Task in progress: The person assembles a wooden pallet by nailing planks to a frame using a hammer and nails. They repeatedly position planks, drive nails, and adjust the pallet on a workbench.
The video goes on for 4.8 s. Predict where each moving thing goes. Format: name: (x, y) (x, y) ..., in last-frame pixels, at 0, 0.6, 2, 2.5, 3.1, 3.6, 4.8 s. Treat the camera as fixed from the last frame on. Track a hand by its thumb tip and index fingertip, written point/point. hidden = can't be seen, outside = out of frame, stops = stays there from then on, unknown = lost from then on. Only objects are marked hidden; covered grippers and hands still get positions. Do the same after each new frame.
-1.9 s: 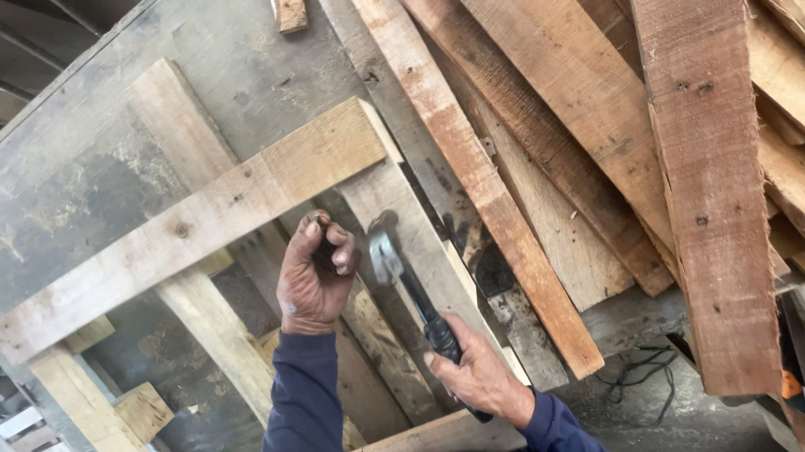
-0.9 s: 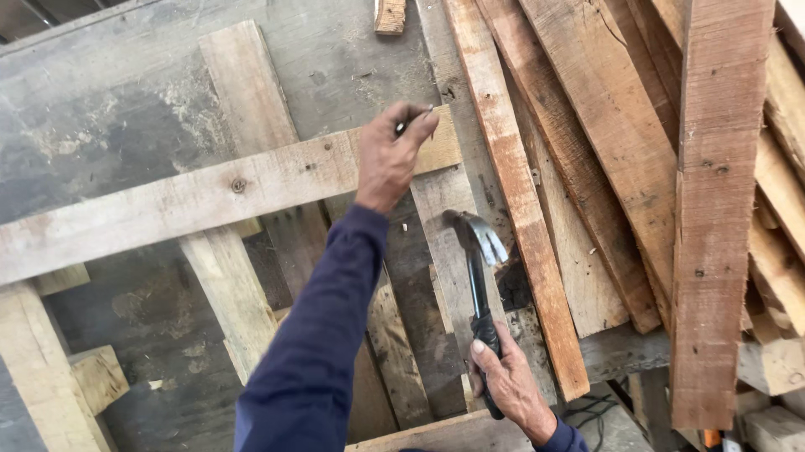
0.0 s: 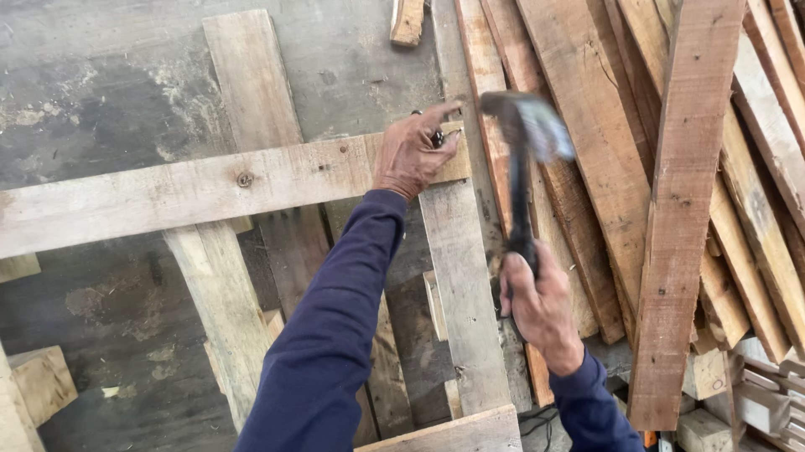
claw hammer with black grip: (521, 195) hidden (504, 228) (337, 237) outside (62, 326) (197, 309)
bunch of dark nails: (436, 137) (370, 109) (334, 136) (5, 390) outside outside outside
long pale plank with a knot: (189, 192) (191, 191) (206, 172) (206, 172) (206, 172) (206, 172) (129, 197)
wooden pallet frame with blocks: (233, 320) (233, 320) (233, 320) (233, 320) (233, 320) (233, 320) (154, 300)
left hand: (453, 130)/(454, 104) (375, 99)/(375, 94) (338, 121)/(347, 120) outside outside outside outside
right hand: (507, 256)/(499, 251) (592, 280)/(566, 274) (498, 291)/(495, 286) (341, 289)/(364, 294) outside (69, 391)/(89, 396) (190, 353)/(206, 350)

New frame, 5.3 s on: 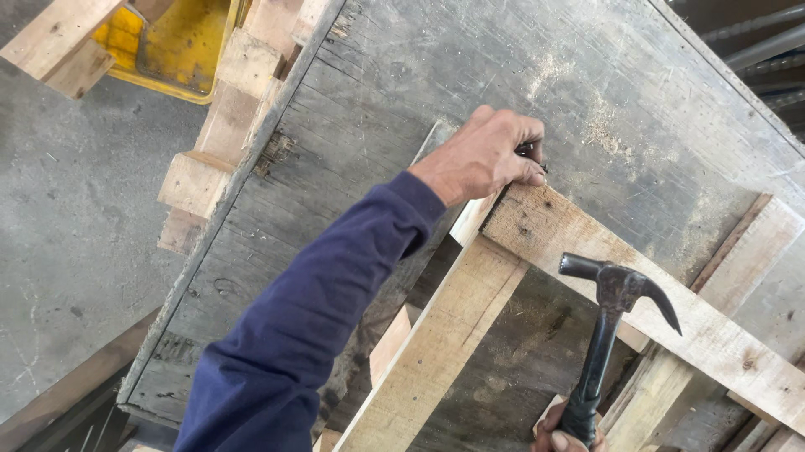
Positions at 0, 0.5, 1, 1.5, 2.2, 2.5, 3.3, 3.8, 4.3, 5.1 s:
claw hammer with black grip: (601, 345) (772, 234) (628, 180) (644, 195) (725, 155) (711, 209) (513, 378) (544, 350) (559, 412) (582, 346)
bunch of dark nails: (526, 149) (609, 237) (656, 163) (646, 177) (653, 191) (643, 191) (628, 176) (640, 187) (603, 162) (480, 204)
wooden pallet frame with blocks: (642, 408) (625, 416) (631, 412) (629, 410) (624, 406) (627, 414) (626, 431) (633, 409) (624, 420) (624, 420)
left hand: (541, 174)/(531, 170) (616, 256)/(611, 250) (661, 183)/(664, 183) (653, 194)/(662, 193) (647, 219)/(671, 206) (649, 214)/(662, 202) (650, 181)/(634, 181) (658, 190)/(637, 190) (630, 159)/(622, 156) (503, 208)/(480, 206)
right hand: (552, 430)/(553, 418) (731, 358)/(719, 342) (717, 259)/(716, 266) (745, 284)/(740, 312) (761, 259)/(747, 305) outside/(754, 335) (506, 374)/(509, 399) (526, 376)/(522, 395) (537, 406)/(525, 404) (561, 396)/(554, 387)

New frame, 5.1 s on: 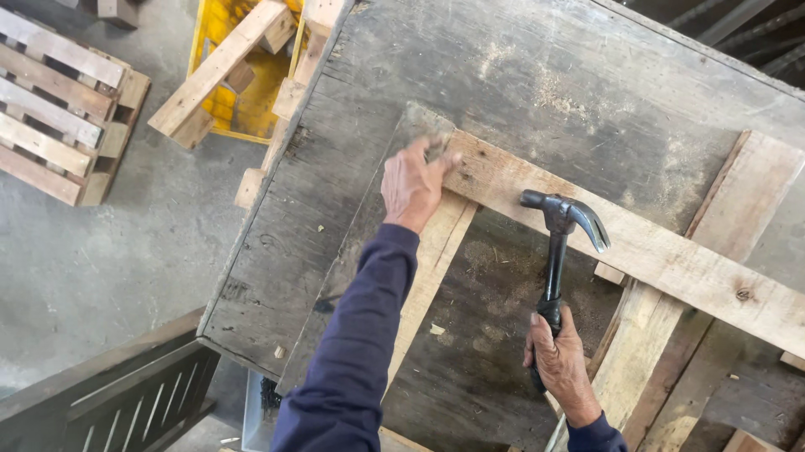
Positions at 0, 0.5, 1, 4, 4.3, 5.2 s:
claw hammer with black grip: (553, 274) (532, 316) (492, 276) hidden (508, 298) (512, 311)
long pale plank with a knot: (660, 257) (656, 259) (656, 251) (500, 164) (643, 251) (647, 247)
wooden pallet frame with blocks: (623, 370) (619, 376) (599, 399) (447, 225) (610, 366) (616, 365)
left hand: (449, 146)/(438, 152) (453, 156)/(444, 156) (453, 158)/(448, 157) (465, 150)/(463, 129) (455, 155)/(462, 130) (454, 152)/(462, 128)
right hand: (535, 318)/(536, 317) (525, 363)/(534, 357) (537, 313)/(543, 282) (490, 314)/(468, 298) (504, 325)/(491, 310) (500, 368)/(495, 352)

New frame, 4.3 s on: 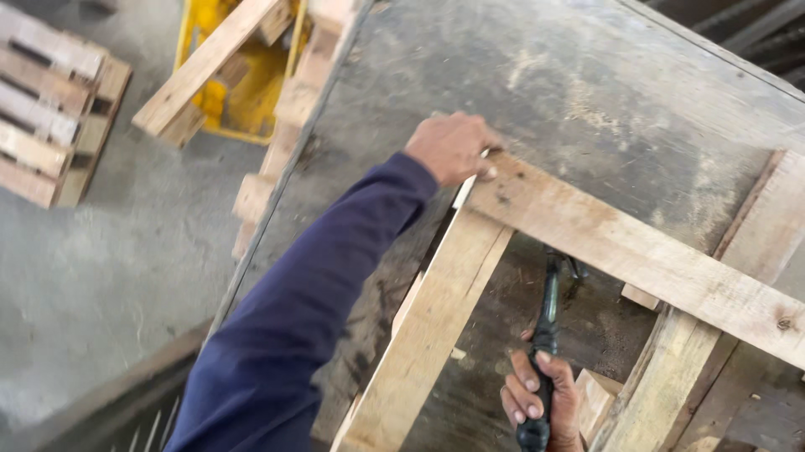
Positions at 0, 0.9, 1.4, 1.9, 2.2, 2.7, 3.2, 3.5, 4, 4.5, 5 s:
claw hammer with black grip: (547, 329) (546, 339) (615, 273) (533, 331) (545, 286) (589, 277) (581, 290) (582, 296) (578, 285) stops
bunch of dark nails: hidden hidden hidden hidden hidden hidden (437, 210) (463, 248) (473, 251) (471, 254) (479, 160)
long pale plank with a knot: (686, 276) (687, 273) (681, 280) (676, 271) (682, 272) (700, 284) (713, 296) stops
wooden pallet frame with blocks: (648, 395) (655, 395) (626, 432) (637, 432) (638, 419) (659, 391) (659, 404) stops
left hand: (493, 176)/(500, 148) (493, 172)/(500, 145) (490, 168)/(492, 149) (496, 172)/(498, 153) (498, 172)/(503, 149) (495, 170)/(500, 145) (441, 179)/(455, 180) (463, 212)/(475, 204) (470, 214)/(479, 224) (454, 207)/(469, 214) (501, 147)/(499, 146)
right hand: (546, 359)/(528, 341) (538, 402)/(527, 381) (591, 356)/(605, 339) (579, 372)/(574, 326) (599, 346)/(590, 295) (585, 335)/(579, 317) (572, 336)/(566, 326) (573, 344)/(568, 335) (568, 336)/(560, 328) stops

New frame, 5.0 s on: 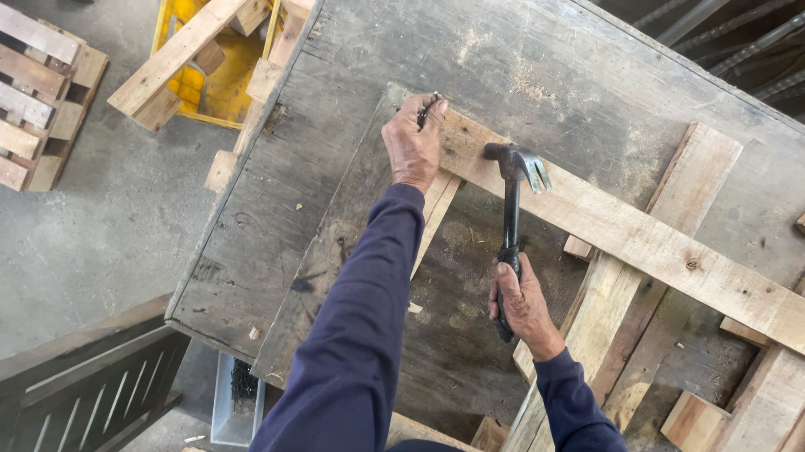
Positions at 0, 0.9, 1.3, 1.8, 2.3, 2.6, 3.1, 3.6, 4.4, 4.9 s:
claw hammer with black grip: (511, 226) (515, 212) (497, 169) (506, 211) (501, 218) (655, 211) (718, 282) (736, 254) (489, 184) (532, 267)
left hand: (441, 103)/(441, 104) (451, 117)/(449, 108) (451, 121)/(448, 110) (449, 119)/(447, 109) (406, 109)/(395, 98) (407, 117)/(395, 114) (411, 115)/(396, 116) (412, 117)/(394, 115) (410, 118)/(395, 117) (408, 92)/(401, 91)
right hand: (502, 268)/(497, 269) (510, 255)/(510, 264) (497, 226)/(495, 226) (500, 248)/(498, 257) (493, 252)/(496, 262) (553, 269)/(538, 239) (630, 245)/(587, 224) (660, 246)/(631, 212) (498, 216)/(499, 218) (532, 325)/(524, 331)

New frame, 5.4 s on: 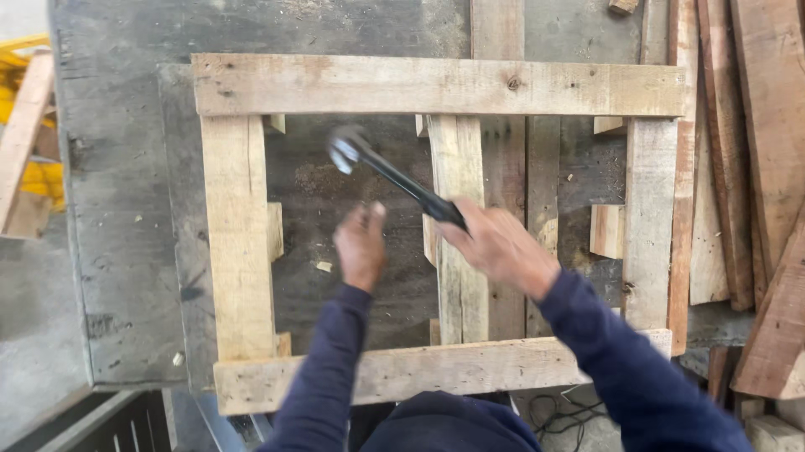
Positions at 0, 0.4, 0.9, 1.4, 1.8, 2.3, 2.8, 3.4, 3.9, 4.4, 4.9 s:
claw hammer with black grip: (402, 183) (461, 144) (540, 174) (559, 151) (538, 148) (548, 147) (560, 138) (658, 100) (597, 158) (656, 152) (538, 171)
bunch of dark nails: hidden hidden (400, 240) (458, 180) (468, 171) (431, 83) (462, 75) (411, 50) (403, 48) (395, 47) (388, 45)
left hand: (366, 201)/(362, 206) (395, 273)/(386, 280) (387, 222)/(400, 220) (451, 153)/(460, 148) (460, 142)/(464, 150) (452, 72)/(450, 75) (485, 64)/(479, 66) (431, 37)/(429, 18) (425, 38)/(408, 59) (429, 36)/(414, 55) (408, 21)/(378, 15)
right hand: (443, 232)/(450, 220) (489, 172)/(512, 162) (555, 215)/(540, 218) (561, 189)/(552, 200) (545, 191)/(541, 197) (553, 192)/(546, 192) (560, 187)/(554, 190) (622, 173)/(600, 164) (613, 199)/(617, 204) (688, 179)/(722, 177) (557, 216)/(556, 228)

